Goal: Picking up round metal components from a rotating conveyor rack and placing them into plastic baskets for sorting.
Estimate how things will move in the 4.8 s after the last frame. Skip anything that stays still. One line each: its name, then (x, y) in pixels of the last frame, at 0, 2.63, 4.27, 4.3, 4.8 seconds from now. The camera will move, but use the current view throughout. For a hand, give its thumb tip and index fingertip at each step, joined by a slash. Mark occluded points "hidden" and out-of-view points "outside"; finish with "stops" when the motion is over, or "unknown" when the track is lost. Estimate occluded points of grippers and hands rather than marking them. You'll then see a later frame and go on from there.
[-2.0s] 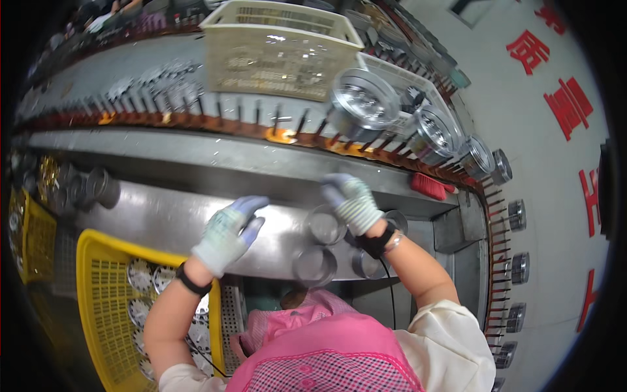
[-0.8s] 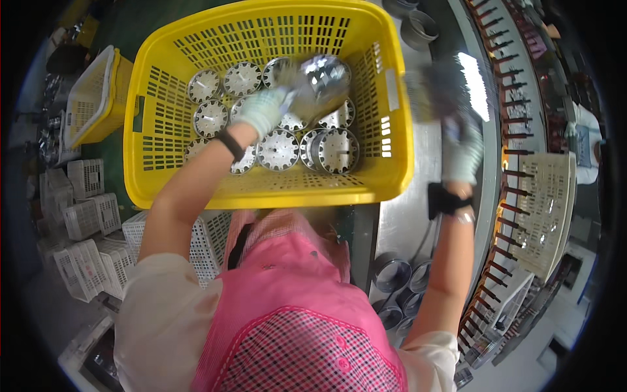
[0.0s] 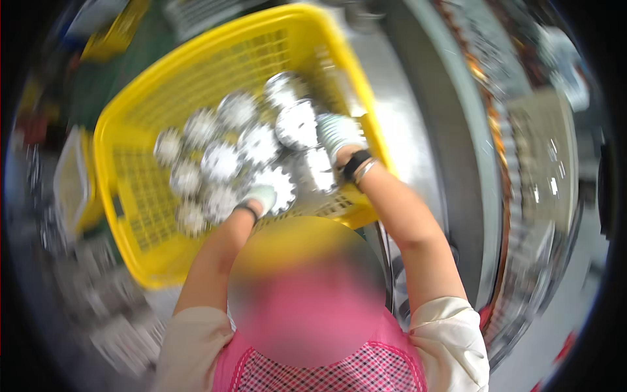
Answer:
round metal component: (272, 189) (255, 186) (256, 201) stops
round metal component: (299, 124) (280, 123) (287, 142) stops
round metal component: hidden hidden (469, 250) (434, 206) (229, 155)
round metal component: hidden hidden (551, 315) (553, 296) (374, 273)
left hand: (273, 196)/(271, 197) (261, 185)/(256, 183) (424, 269)/(436, 252) (386, 241)/(390, 226) (224, 148)/(220, 139)
right hand: (321, 128)/(323, 128) (288, 128)/(287, 123) (505, 281)/(509, 272) (501, 277)/(505, 267) (386, 293)/(386, 284)

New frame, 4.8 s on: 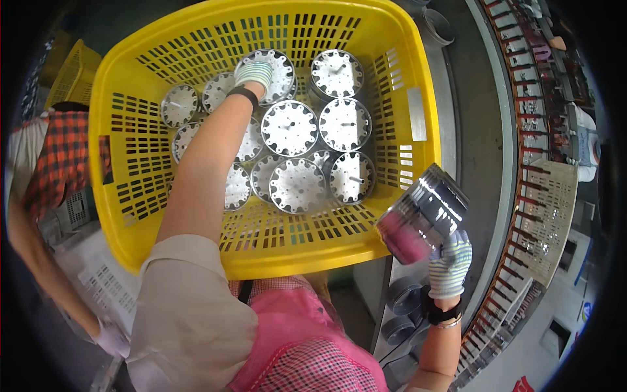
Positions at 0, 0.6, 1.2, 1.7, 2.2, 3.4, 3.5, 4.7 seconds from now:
round metal component: (266, 76) (286, 74) (286, 94) (286, 113) stops
round metal component: (423, 216) (365, 180) (366, 199) (366, 214) stops
round metal component: hidden hidden (515, 310) (537, 354) (363, 153) (327, 204) hidden hidden
round metal component: hidden hidden (488, 346) (498, 373) (492, 205) (326, 171) stops
round metal component: hidden hidden hidden hidden hidden (503, 346) (503, 346) (338, 239)
round metal component: hidden hidden hidden hidden hidden (471, 378) (471, 378) (470, 280)
left hand: (269, 62)/(264, 54) (303, 89)/(308, 75) (491, 301)/(499, 291) (533, 338)/(542, 329) (345, 168)/(330, 162) (370, 210)/(365, 189) (430, 275)/(433, 259) (296, 260)/(298, 238)
right hand: (440, 237)/(443, 225) (383, 188)/(381, 190) (472, 340)/(472, 340) (500, 368)/(501, 374) (492, 254)/(500, 245) (440, 350)/(447, 345) (440, 364)/(444, 362) (459, 321)/(467, 316)

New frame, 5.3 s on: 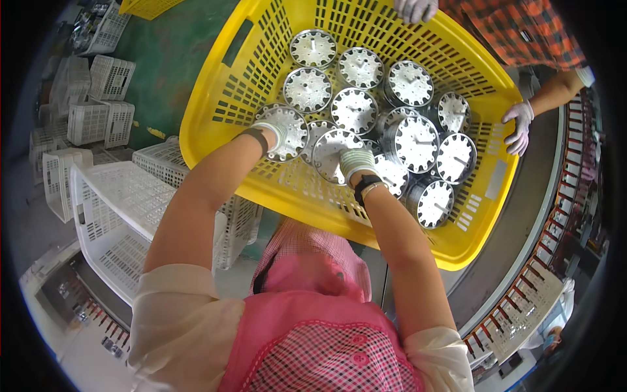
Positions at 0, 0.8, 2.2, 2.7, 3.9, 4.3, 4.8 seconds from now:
white plastic basket: (127, 225) (127, 225) (133, 228) (142, 206) (114, 207) (88, 198) (88, 198)
round metal component: hidden hidden hidden hidden (176, 378) (176, 378) (187, 390)
left hand: (292, 144)/(298, 130) (263, 307)/(260, 298) (139, 296)/(139, 298) (143, 279)/(148, 281) (178, 348)/(179, 342) (177, 375)/(178, 376) (178, 383)/(183, 391)
right hand: (347, 163)/(345, 158) (255, 276)/(241, 261) (181, 257)/(180, 256) (157, 173)/(160, 169) (121, 297)/(118, 293) (129, 345)/(125, 341) (124, 342)/(116, 342)

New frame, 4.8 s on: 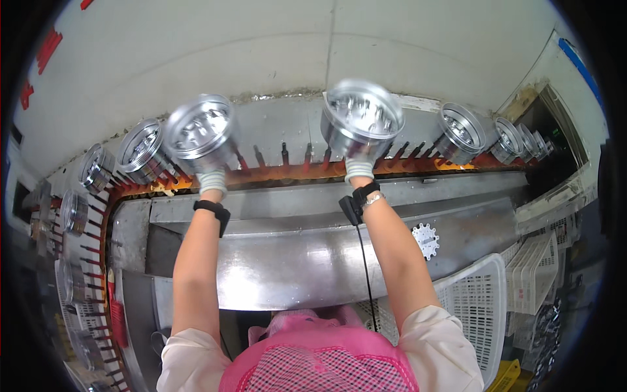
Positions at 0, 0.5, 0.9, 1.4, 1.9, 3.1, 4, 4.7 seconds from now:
round metal component: (201, 134) (323, 109) (484, 287) (418, 286) (437, 288) hidden (475, 272) (475, 272)
round metal component: (361, 118) (447, 222) (452, 352) (410, 325) (409, 321) hidden (461, 300) (461, 300)
round metal component: hidden hidden hidden hidden hidden (335, 61) (491, 314) (443, 326)
round metal component: hidden hidden hidden hidden hidden (463, 97) (465, 359) (435, 356)
left hand: (219, 147)/(203, 137) (350, 142)/(351, 131) (474, 278)/(479, 275) (430, 295)/(428, 292) (445, 301)/(445, 301) (348, 78)/(337, 65) (496, 311)/(495, 306) (455, 333)/(452, 332)
right hand: (356, 141)/(373, 130) (453, 251)/(458, 248) (452, 358)/(454, 357) (416, 328)/(414, 326) (414, 328)/(416, 327) (452, 117)/(461, 111) (477, 362)/(477, 364) (444, 360)/(441, 359)

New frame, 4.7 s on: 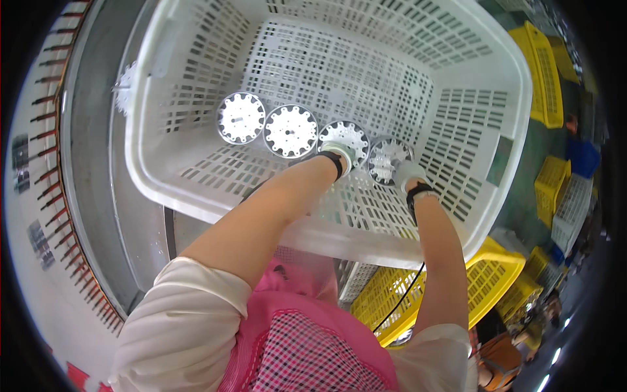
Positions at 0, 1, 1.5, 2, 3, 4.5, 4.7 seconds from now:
round metal component: (344, 144) hidden hidden hidden (424, 33) stops
round metal component: (390, 162) hidden hidden hidden (461, 74) stops
round metal component: hidden (31, 188) (35, 191) hidden outside hidden hidden
round metal component: hidden hidden hidden (132, 7) (446, 80) hidden hidden
left hand: (352, 156)/(353, 150) (60, 202)/(55, 196) (50, 183)/(49, 185) unknown
right hand: (397, 170)/(396, 166) (66, 103)/(65, 90) unknown

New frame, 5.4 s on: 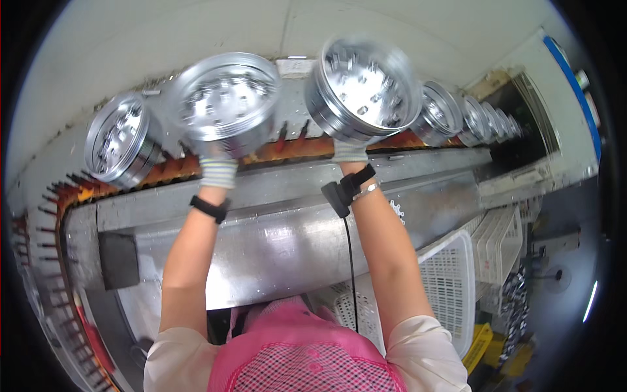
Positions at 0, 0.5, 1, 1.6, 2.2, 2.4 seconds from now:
round metal component: (225, 103) (405, 170) (455, 296) (461, 305) (445, 310) (446, 305)
round metal component: (362, 90) (470, 257) (450, 339) (429, 327) (444, 335) (444, 335)
left hand: (228, 128)/(217, 113) (370, 183)/(376, 172) (433, 293)/(436, 279) (452, 308)/(448, 300) (437, 299)/(434, 294) (436, 297)/(436, 291)
right hand: (332, 117)/(343, 108) (445, 262)/(447, 257) (445, 345)/(447, 342) (430, 326)/(428, 325) (438, 371)/(453, 367) (442, 370)/(453, 369)

